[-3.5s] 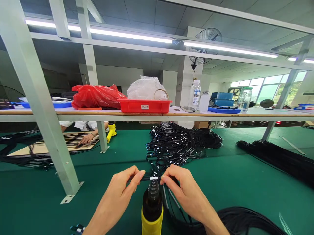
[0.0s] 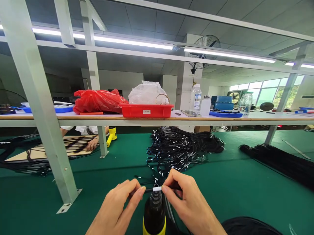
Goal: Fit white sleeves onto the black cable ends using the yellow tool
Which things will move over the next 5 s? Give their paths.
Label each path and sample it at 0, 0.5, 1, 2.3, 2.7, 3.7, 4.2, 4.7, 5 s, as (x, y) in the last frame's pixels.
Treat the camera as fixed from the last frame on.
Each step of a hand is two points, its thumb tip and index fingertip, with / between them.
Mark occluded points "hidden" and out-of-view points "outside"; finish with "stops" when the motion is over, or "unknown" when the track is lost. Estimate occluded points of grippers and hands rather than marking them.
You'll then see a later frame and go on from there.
black cable with white sleeve: (157, 189) (157, 185) stops
left hand: (145, 188)/(142, 199) (147, 180)/(140, 198) (148, 180)/(143, 195) (147, 180)/(143, 189) (146, 179)/(139, 197) (148, 183)/(146, 188) (146, 180)/(141, 198) (149, 181)/(147, 190) (148, 184)/(149, 182)
right hand: (165, 186)/(167, 195) (165, 183)/(165, 191) (165, 183)/(165, 191) (169, 181)/(167, 190) (168, 182)/(166, 191) (169, 184)/(167, 190) stops

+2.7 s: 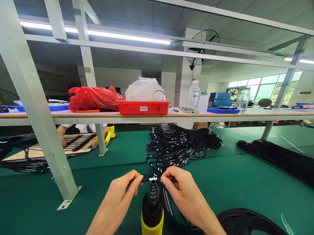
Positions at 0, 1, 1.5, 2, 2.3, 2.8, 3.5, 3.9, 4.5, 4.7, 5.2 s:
left hand: (143, 175)/(136, 193) (145, 179)/(143, 184) (143, 176)/(138, 193) (145, 177)/(144, 186) (145, 180)/(146, 178) (145, 181)/(148, 182) (145, 179)/(144, 187) (141, 177)/(136, 197) (144, 178)/(140, 190) (143, 178)/(141, 185) (144, 177)/(136, 197)
right hand: (164, 177)/(163, 186) (165, 180)/(163, 185) (163, 179)/(165, 192) (165, 180)/(166, 189) (165, 180)/(166, 186) (165, 180)/(165, 186) (164, 179)/(164, 188) (163, 175)/(167, 195) (161, 176)/(165, 191) (160, 180)/(162, 189) (164, 179)/(162, 191)

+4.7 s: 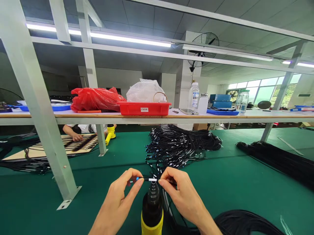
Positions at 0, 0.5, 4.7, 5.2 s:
left hand: (144, 177)/(141, 184) (144, 176)/(137, 195) (140, 185)/(135, 196) (143, 174)/(135, 195)

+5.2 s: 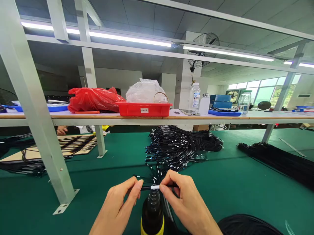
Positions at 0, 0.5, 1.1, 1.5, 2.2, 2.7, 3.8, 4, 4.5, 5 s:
left hand: (143, 180)/(135, 202) (146, 181)/(139, 197) (147, 182)/(143, 191) (144, 182)/(139, 199) (144, 184)/(143, 188) (145, 183)/(143, 189) (146, 185)/(148, 186) (147, 185)/(149, 187) (143, 181)/(133, 204) (146, 183)/(145, 190)
right hand: (163, 185)/(164, 195) (162, 184)/(161, 192) (164, 183)/(161, 190) (164, 184)/(160, 194) (165, 184)/(161, 191) (165, 185)/(162, 189) (166, 184)/(163, 189) (166, 183)/(163, 188) (163, 182)/(164, 194) (164, 182)/(163, 190)

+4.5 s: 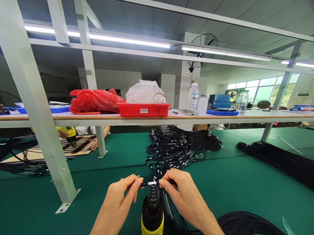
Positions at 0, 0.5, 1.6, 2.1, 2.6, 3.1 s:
left hand: (142, 178)/(134, 200) (146, 180)/(145, 187) (143, 183)/(140, 190) (143, 178)/(140, 188) (143, 177)/(137, 193) (141, 175)/(135, 196)

